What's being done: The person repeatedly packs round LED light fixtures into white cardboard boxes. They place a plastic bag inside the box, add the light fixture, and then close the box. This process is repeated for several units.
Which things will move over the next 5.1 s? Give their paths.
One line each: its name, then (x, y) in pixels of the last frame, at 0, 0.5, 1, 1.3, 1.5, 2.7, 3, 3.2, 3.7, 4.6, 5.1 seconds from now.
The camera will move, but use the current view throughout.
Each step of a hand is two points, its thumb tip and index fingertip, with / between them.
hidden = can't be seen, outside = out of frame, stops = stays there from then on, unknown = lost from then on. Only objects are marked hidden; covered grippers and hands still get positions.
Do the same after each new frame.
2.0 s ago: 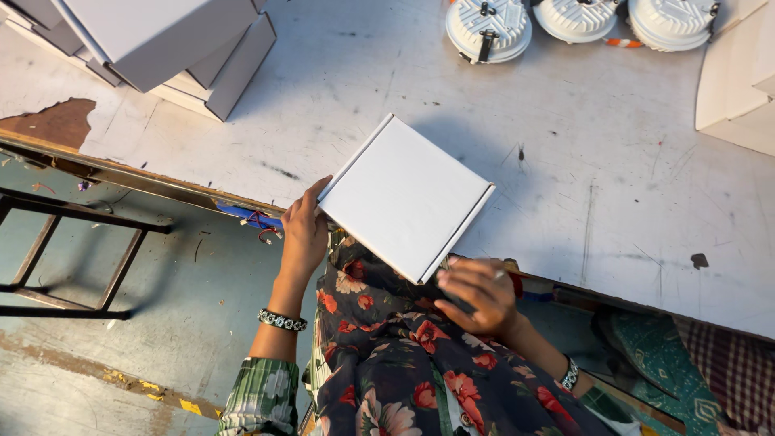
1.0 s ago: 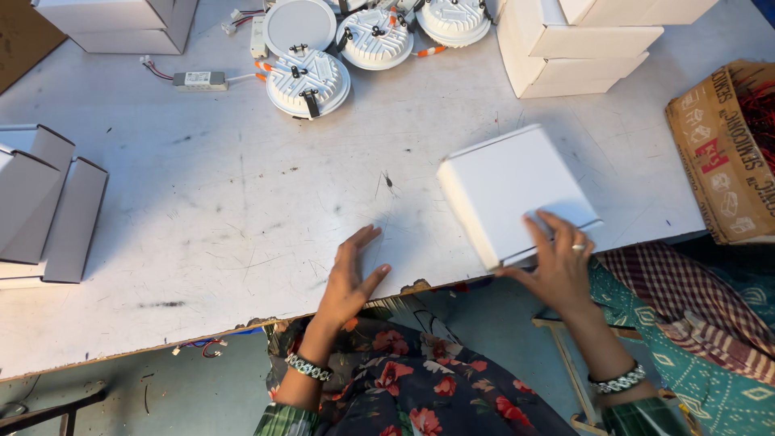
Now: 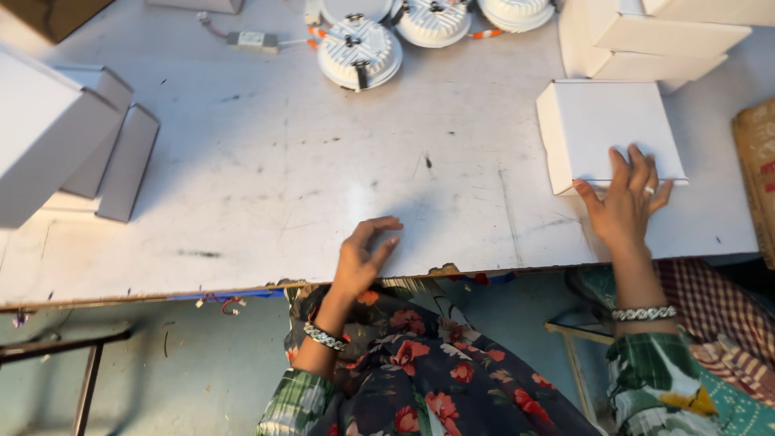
white cardboard box: (609, 136) (529, 181) stops
white cardboard box: (42, 131) (42, 131) (42, 131) (47, 139) (50, 140) (365, 242) (364, 249) (362, 251) (359, 243) (310, 235) (313, 242)
left hand: (392, 242)/(391, 227) (40, 263)/(21, 255) outside/(2, 199) outside/(12, 220) outside (313, 314)/(299, 286) (322, 329)/(302, 294) (329, 342)/(307, 302) (317, 295)/(292, 275) (112, 110)/(124, 137) (154, 164)/(139, 177)
right hand: (571, 183)/(611, 155) (428, 242)/(438, 212) (431, 238)/(438, 215) (431, 241)/(437, 218) (431, 239)/(439, 218) (398, 307)/(409, 267) (403, 316)/(410, 268) (407, 321)/(407, 275) (428, 283)/(465, 263) (355, 330)/(340, 288) (371, 326)/(344, 292)

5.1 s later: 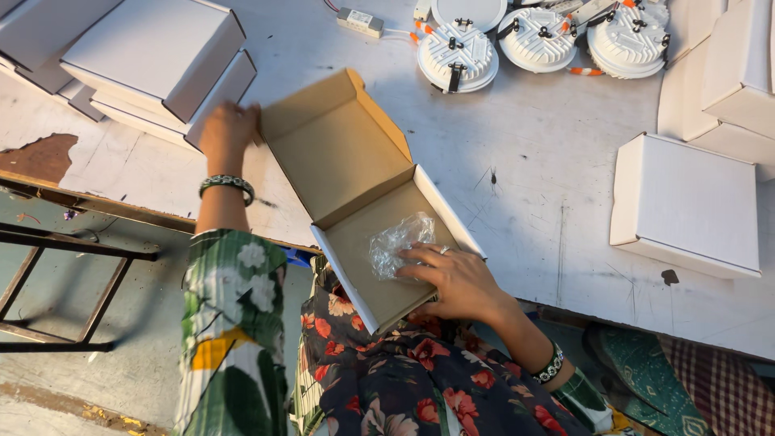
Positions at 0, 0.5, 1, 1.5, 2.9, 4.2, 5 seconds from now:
white cardboard box: (378, 218) (351, 199) stops
clear plastic bag: (401, 245) (405, 213) (423, 195) (444, 185) (384, 228) (405, 209) (392, 212)
left hand: (259, 105)/(242, 112) (396, 207)/(393, 190) (408, 235)/(395, 170) (397, 214)/(395, 201) (458, 245)/(430, 212) (392, 247)/(402, 233) (406, 250)/(408, 216)
right hand: (416, 314)/(400, 274) (395, 247)/(395, 215) (446, 191)/(442, 196) (480, 177)/(473, 175) (451, 204)/(446, 225) (454, 226)/(462, 212) (465, 100)/(461, 81)

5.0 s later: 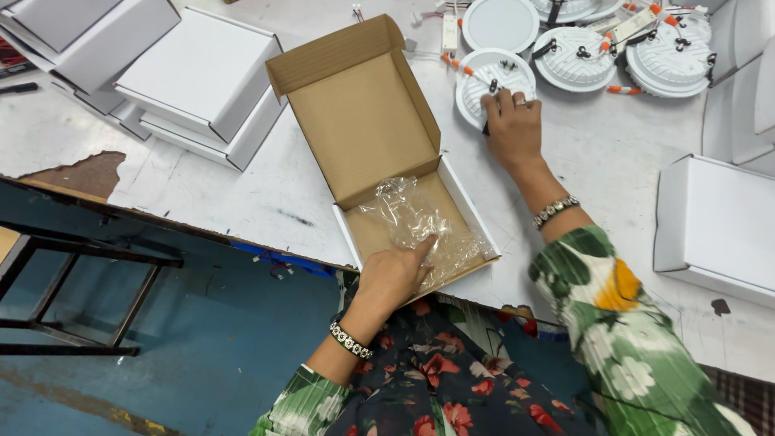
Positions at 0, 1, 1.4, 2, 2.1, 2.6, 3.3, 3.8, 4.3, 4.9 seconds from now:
clear plastic bag: (418, 228) (418, 194) (435, 165) (394, 186) (388, 195) (377, 204) (336, 217) (395, 184) (410, 170) (487, 158)
round LED light fixture with driver: (495, 87) (745, 178) (488, 270) (505, 243) (504, 235) (483, 242) (422, 263) (428, 256) (429, 249) (477, 237)
left hand: (430, 267)/(433, 232) (413, 203)/(420, 180) (451, 194)/(457, 164) (464, 232)/(479, 203) (462, 233)/(477, 204) (451, 227)/(467, 201) (458, 227)/(465, 210) (467, 277)/(490, 266) (473, 295)/(487, 286) (423, 262)/(423, 248)
right hand: (493, 117)/(490, 98) (735, 221)/(711, 193) (512, 293)/(520, 265) (507, 282)/(518, 249) (502, 291)/(517, 249) (490, 296)/(495, 255) (443, 306)/(456, 249) (457, 293)/(462, 261) (451, 285)/(454, 263) (487, 278)/(479, 250)

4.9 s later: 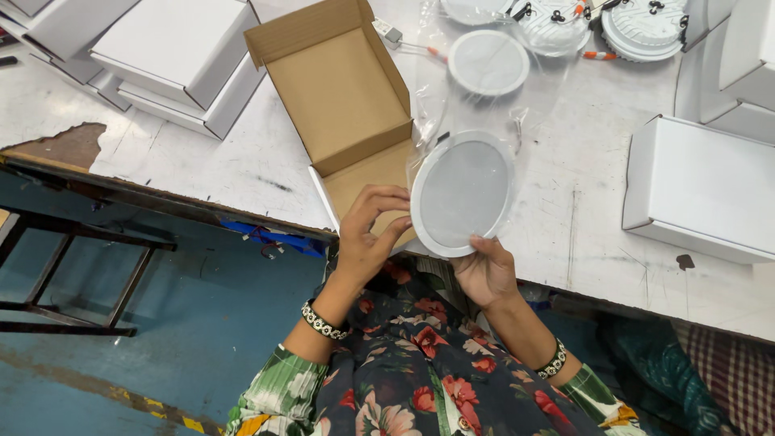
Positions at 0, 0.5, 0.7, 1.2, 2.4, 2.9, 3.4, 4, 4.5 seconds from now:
clear plastic bag: (472, 121) (407, 144) (399, 139) (371, 172) (397, 176) (401, 183) (405, 181) (409, 187) (411, 189)
round LED light fixture with driver: (463, 194) (463, 181) (450, 180) (411, 190) (404, 186) (405, 185) (409, 183) (411, 188) (412, 192)
left hand: (411, 221)/(411, 206) (442, 244)/(435, 231) (460, 248)/(441, 205) (440, 187)/(440, 182) (366, 179)/(368, 173) (408, 220)/(386, 187) (415, 213)/(389, 180) (396, 188)/(377, 175) (432, 189)/(415, 143)
right hand: (475, 239)/(466, 214) (485, 219)/(480, 204) (467, 224)/(467, 205) (431, 220)/(431, 191) (392, 233)/(382, 195) (465, 132)/(468, 93) (463, 122)/(470, 101) (463, 172)/(456, 146) (475, 208)/(477, 175)

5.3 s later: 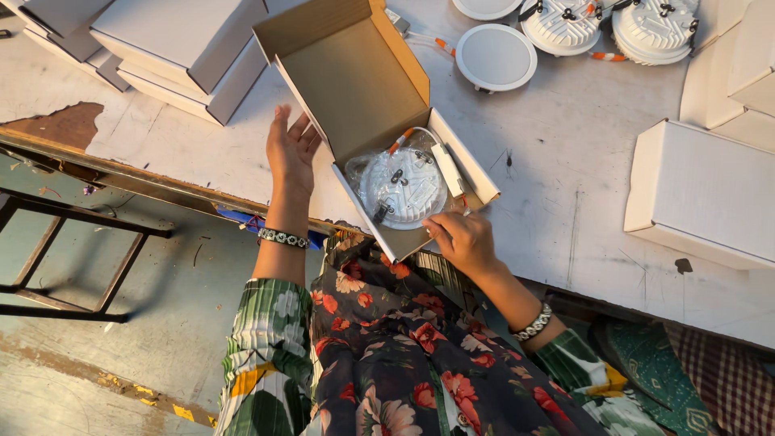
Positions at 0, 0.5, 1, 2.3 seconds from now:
white cardboard box: (394, 160) (430, 189) (423, 184) (417, 166)
left hand: (278, 107)/(280, 98) (391, 246)/(388, 212) (411, 272)/(421, 233) (374, 229)/(359, 210)
right hand: (425, 224)/(430, 222) (426, 234)/(436, 214) (484, 247)/(486, 236) (488, 202)/(492, 194)

